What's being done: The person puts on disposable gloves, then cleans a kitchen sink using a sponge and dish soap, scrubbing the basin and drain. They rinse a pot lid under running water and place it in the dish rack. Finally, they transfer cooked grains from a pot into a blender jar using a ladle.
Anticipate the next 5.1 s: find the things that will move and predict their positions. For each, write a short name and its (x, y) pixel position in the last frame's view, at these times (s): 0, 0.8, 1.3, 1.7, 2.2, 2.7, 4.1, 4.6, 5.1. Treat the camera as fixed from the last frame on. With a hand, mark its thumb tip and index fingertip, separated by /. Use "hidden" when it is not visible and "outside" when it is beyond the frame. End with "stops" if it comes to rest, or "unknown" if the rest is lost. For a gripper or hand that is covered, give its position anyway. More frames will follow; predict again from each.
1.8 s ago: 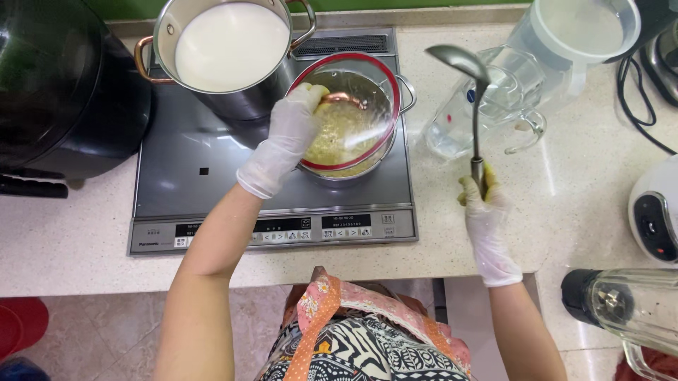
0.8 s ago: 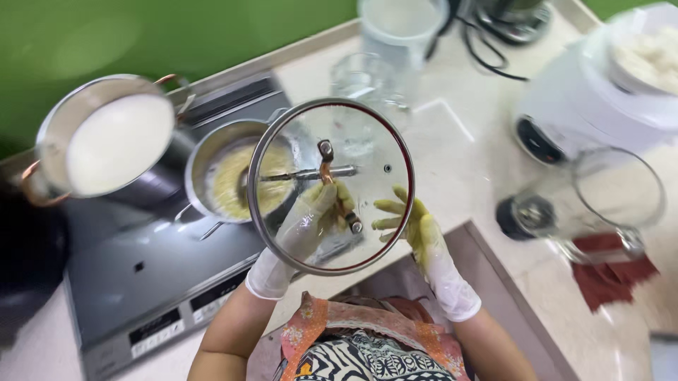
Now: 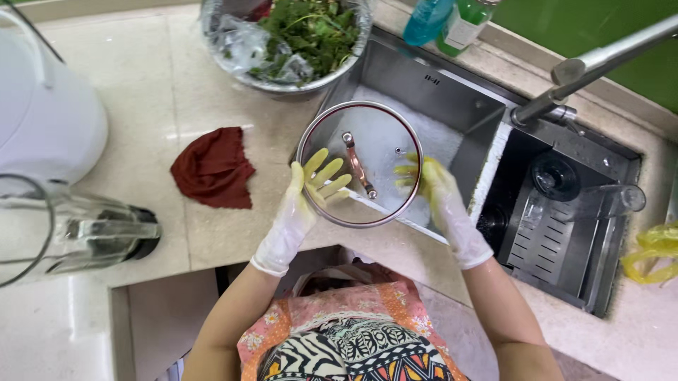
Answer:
glass pot lid with red rim: (360, 164) (380, 92) (375, 104) (370, 112) (369, 117) (409, 149) (422, 131) (408, 149) (423, 124)
brown scrubbing sponge: hidden (349, 170) (349, 170) (340, 169) (390, 165) (424, 105) (473, 147) (430, 92) (455, 113)
left hand: (291, 165)/(323, 154) (344, 91)/(360, 92) (345, 98)/(356, 104) (345, 104)/(354, 110) (343, 110)/(355, 115) (373, 130)/(390, 136) (401, 128)/(401, 122) (394, 168)/(400, 144) (402, 144)/(412, 120)
right hand: (427, 167)/(416, 159) (400, 181)/(403, 168) (368, 175)/(371, 164) (344, 176)/(336, 157) (396, 183)/(395, 168) (414, 134)/(425, 111) (457, 158)/(455, 147) (422, 116)/(438, 94) (441, 133)/(465, 114)

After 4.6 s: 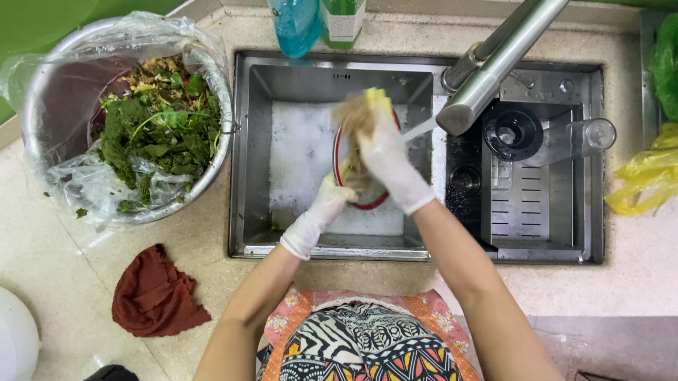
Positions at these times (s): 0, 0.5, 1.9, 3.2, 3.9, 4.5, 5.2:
glass pot lid with red rim: (364, 159) (365, 143) (371, 153) (370, 133) (388, 143) (408, 125) (599, 197)
brown scrubbing sponge: (355, 113) (399, 115) (388, 130) (378, 191) stops
steel faucet lever: (521, 80) (521, 80) (521, 80) (521, 80) (521, 80) (524, 76) (528, 66)
left hand: (356, 189)/(354, 154) (348, 182)/(352, 140) (336, 150)/(358, 144) (369, 172)/(367, 139) (356, 144)/(364, 131) (402, 141)/(426, 131) (495, 226)/(519, 189)
right hand: (361, 132)/(370, 94) (393, 132)/(413, 97) (395, 146)/(388, 128) (374, 137)/(374, 129) (424, 169)/(414, 152) (505, 86)/(535, 67) (636, 201)/(652, 163)

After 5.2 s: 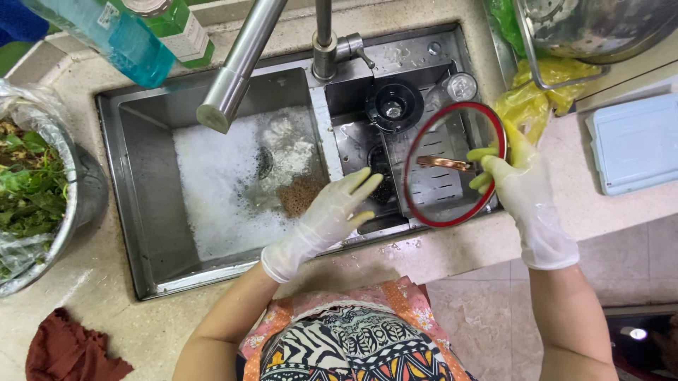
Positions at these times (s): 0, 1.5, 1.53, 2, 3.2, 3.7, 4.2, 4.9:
glass pot lid with red rim: (454, 164) (460, 183) (460, 183) (460, 183) hidden hidden hidden hidden
left hand: (370, 215)/(378, 175) (236, 134)/(205, 115) (234, 132)/(205, 115) (293, 220)/(296, 203) outside outside outside outside
right hand: (485, 160)/(493, 122) (212, 270)/(205, 268) (213, 273)/(206, 271) (234, 171)/(201, 135) outside outside outside outside

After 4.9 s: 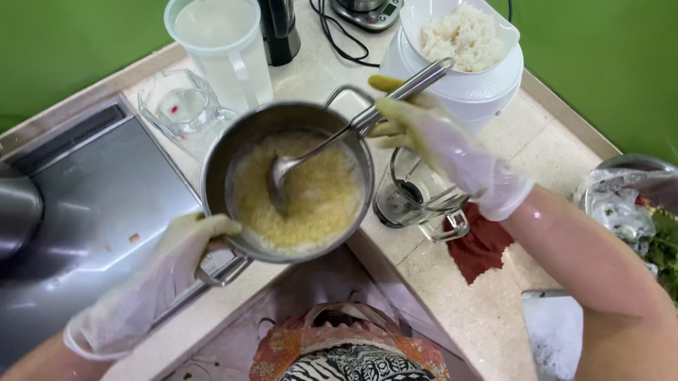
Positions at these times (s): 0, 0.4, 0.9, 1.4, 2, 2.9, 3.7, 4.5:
steel ladle: (351, 127) (452, 49) (448, 66) (451, 96) (461, 151) (483, 158) (478, 204) (494, 208)
small steel pot of cooked grains: (287, 182) (349, 85) (375, 80) (378, 88) (377, 91) (370, 91) (369, 88) (388, 99)
left hand: (234, 228)/(237, 235) (285, 135)/(271, 135) (310, 113)/(289, 106) (319, 115)/(289, 119) (322, 104)/(296, 113) (320, 126)/(296, 132) (333, 141)/(309, 143) (348, 161)/(315, 94)
right hand: (384, 114)/(380, 94) (505, 22)/(480, 16) (509, 45)/(486, 38) (498, 69)/(481, 59) (462, 146)/(465, 120) (490, 167)/(494, 133) (478, 214)/(482, 175) (482, 223)/(488, 196)

